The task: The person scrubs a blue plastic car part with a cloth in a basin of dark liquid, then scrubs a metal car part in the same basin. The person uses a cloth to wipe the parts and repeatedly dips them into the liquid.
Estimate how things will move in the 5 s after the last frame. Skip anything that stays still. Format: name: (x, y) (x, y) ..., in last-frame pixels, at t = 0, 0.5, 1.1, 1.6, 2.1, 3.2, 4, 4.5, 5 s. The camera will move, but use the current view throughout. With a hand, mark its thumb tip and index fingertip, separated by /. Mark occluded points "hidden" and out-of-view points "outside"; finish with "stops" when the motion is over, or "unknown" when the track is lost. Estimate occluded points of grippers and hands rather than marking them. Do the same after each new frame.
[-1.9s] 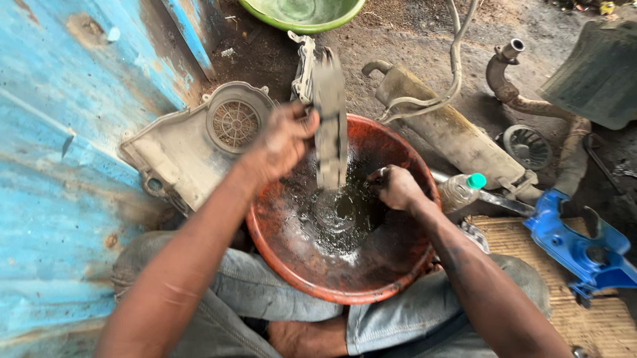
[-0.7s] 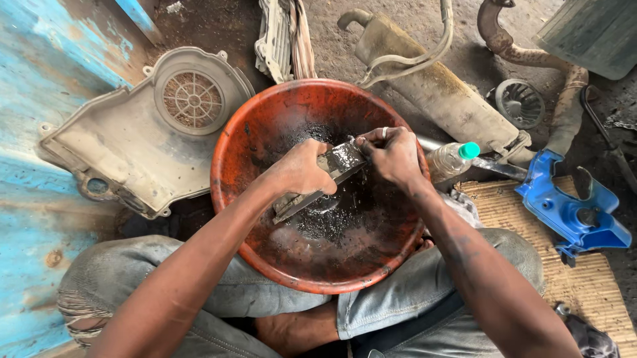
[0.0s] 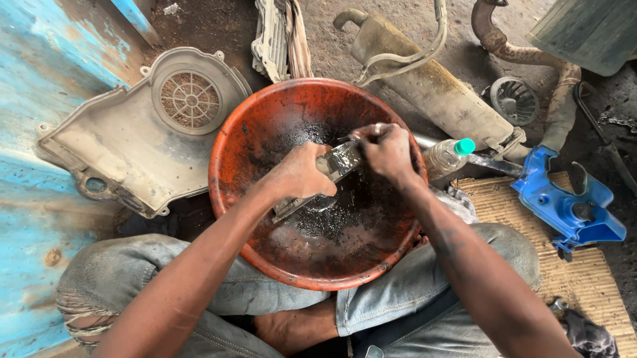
grey ring-shaped housing part: (326, 177) (323, 175) (315, 182) (326, 183) (318, 176) (327, 171) (296, 167) (309, 159) (312, 161)
small dark scrubbing cloth: (357, 141) (358, 145) (345, 150) (341, 146) (351, 144) (376, 144) (347, 168) (361, 164) (337, 142)
left hand: (328, 190)/(329, 163) (323, 186)/(325, 163) (324, 182)/(316, 146) (328, 192)/(329, 165) (324, 186)/(326, 157) (283, 218)/(305, 153) (289, 182)/(287, 136) (305, 188)/(297, 144) (319, 181)/(312, 146)
right hand: (356, 140)/(350, 135) (356, 141)/(351, 138) (346, 147)/(341, 143) (342, 145)/(342, 143) (350, 136)/(350, 134) (370, 137)/(366, 136) (355, 180)/(348, 172) (364, 174)/(356, 161) (341, 143)/(325, 136)

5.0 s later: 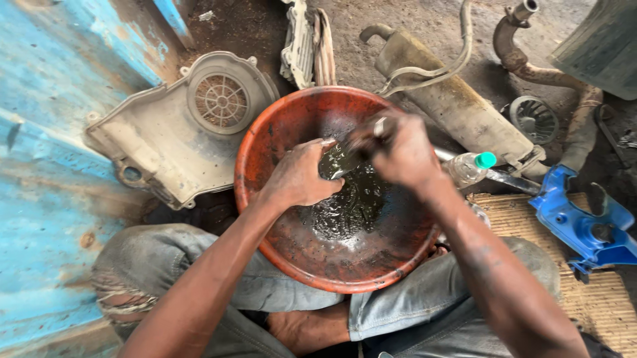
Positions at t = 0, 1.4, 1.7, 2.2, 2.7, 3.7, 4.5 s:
grey ring-shaped housing part: (336, 162) (348, 161) (333, 161) (331, 160) (329, 163) (323, 152) (323, 162)
small dark scrubbing cloth: (362, 145) (386, 138) (385, 143) (379, 143) (382, 138) (378, 159) (372, 140)
left hand: (341, 180)/(337, 147) (326, 185)/(332, 152) (321, 182)/(323, 151) (314, 178)/(323, 150) (313, 182)/(322, 154) (313, 167)/(315, 141) (310, 181)/(319, 151)
right hand: (365, 146)/(351, 139) (383, 135)/(383, 133) (394, 155)/(384, 133) (379, 140)/(377, 134) (380, 139)/(378, 128) (374, 170)/(376, 154) (370, 143)/(363, 134)

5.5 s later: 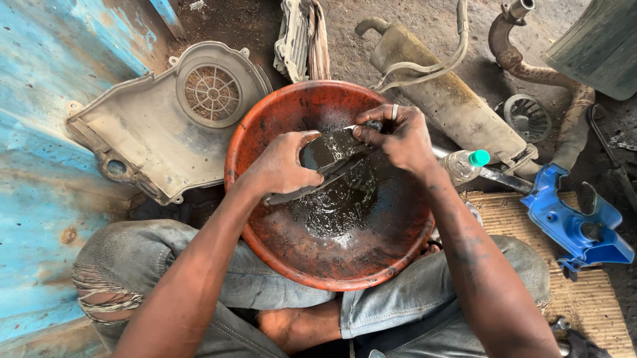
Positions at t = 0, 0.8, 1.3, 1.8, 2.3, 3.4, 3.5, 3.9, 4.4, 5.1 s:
grey ring-shaped housing part: (326, 162) (307, 157) (303, 161) (313, 171) (327, 172) (329, 175) (328, 174) (331, 171) (323, 180) (331, 169)
small dark scrubbing cloth: (366, 130) (323, 179) (358, 171) (376, 138) (368, 144) (358, 152) (355, 156) (356, 154) (326, 157) (365, 153)
left hand: (318, 179)/(323, 144) (329, 128)/(292, 119) (272, 153)/(273, 122) (296, 163)/(299, 128) (327, 175)/(306, 136) (344, 178)/(323, 140) (345, 176)/(322, 137) (346, 176)/(328, 146) (335, 170)/(322, 149) (349, 176)/(326, 131)
right hand: (360, 131)/(361, 121) (317, 196)/(310, 184) (368, 183)/(362, 174) (378, 141)/(364, 128) (357, 138)/(351, 125) (369, 158)/(349, 147) (364, 157)/(348, 146) (355, 153)/(346, 143) (339, 156)/(332, 151) (369, 151)/(359, 144)

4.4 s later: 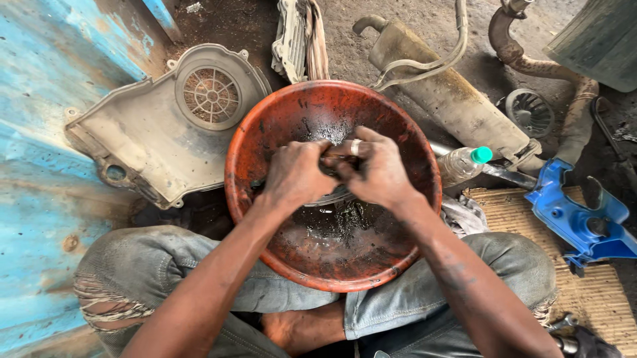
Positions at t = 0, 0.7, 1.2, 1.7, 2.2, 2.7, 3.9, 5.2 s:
grey ring-shaped housing part: (328, 184) (336, 173) (342, 176) (335, 177) (343, 177) (339, 177) (349, 168) (367, 163)
small dark scrubbing cloth: (331, 161) (370, 156) (370, 156) (351, 150) (375, 141) (359, 149) (397, 141) (383, 151)
left hand: (340, 174)/(326, 152) (354, 180)/(332, 135) (357, 181)/(338, 149) (352, 180)/(332, 151) (357, 186)/(331, 150) (353, 188)/(330, 153) (336, 186)/(325, 150) (375, 180)/(360, 162)
right hand: (344, 160)/(337, 155) (374, 154)/(365, 148) (368, 154)/(357, 148) (350, 155)/(347, 148) (367, 145)/(363, 139) (361, 152)/(351, 142) (397, 149)/(395, 135) (379, 149)/(373, 143)

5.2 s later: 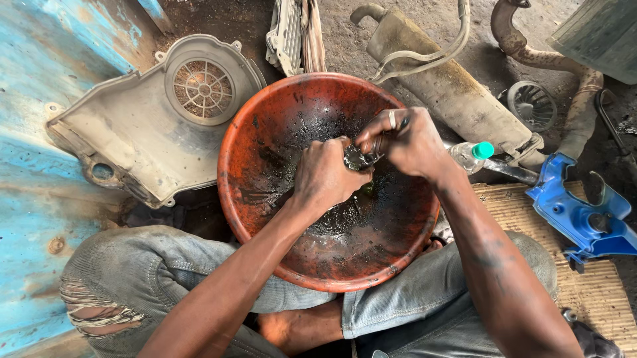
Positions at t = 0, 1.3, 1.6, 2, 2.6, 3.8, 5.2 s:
grey ring-shaped housing part: (356, 159) (331, 150) (332, 146) (331, 141) (327, 137) (326, 156) (329, 150)
small dark scrubbing cloth: (372, 146) (357, 138) (357, 143) (360, 144) (354, 139) (373, 161) (352, 126)
left hand: (365, 176)/(349, 157) (344, 168)/(329, 143) (343, 164)/(330, 124) (343, 156)/(325, 124) (333, 152)/(321, 125) (281, 181)/(288, 118) (336, 168)/(307, 116)
right hand: (368, 144)/(362, 138) (362, 135)/(355, 132) (366, 137)/(358, 135) (359, 141)/(354, 136) (349, 132)/(352, 136) (375, 180)/(369, 170) (339, 123)/(344, 118)

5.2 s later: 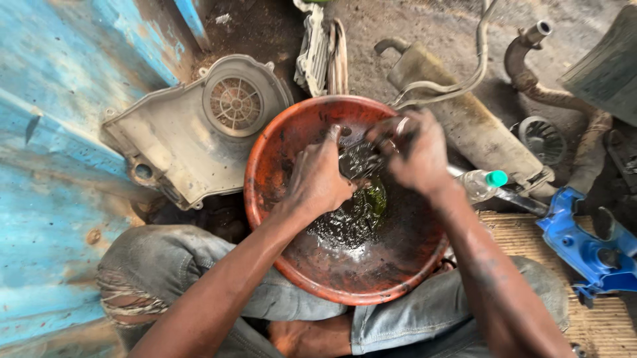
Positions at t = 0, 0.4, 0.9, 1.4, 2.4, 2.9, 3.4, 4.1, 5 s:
grey ring-shaped housing part: (356, 162) (353, 163) (352, 159) (350, 156) (345, 164) (341, 160) (346, 160) stops
small dark scrubbing cloth: (380, 142) (362, 147) (372, 144) (372, 150) (393, 146) (380, 183) (389, 143) (372, 141) (371, 146)
left hand: (362, 180)/(339, 131) (356, 176)/(334, 116) (356, 176)/(336, 118) (357, 165)/(349, 133) (346, 169)/(339, 132) (342, 165)/(328, 114) (361, 157)/(342, 116) (354, 151)/(345, 128) (357, 157)/(354, 130)
right hand: (368, 138)/(373, 134) (369, 145)/(367, 130) (371, 150)/(364, 138) (377, 154)/(367, 136) (406, 147)/(391, 139) (379, 198)/(381, 190) (393, 146)/(386, 137) (380, 144)/(374, 136) (377, 149)/(374, 140)

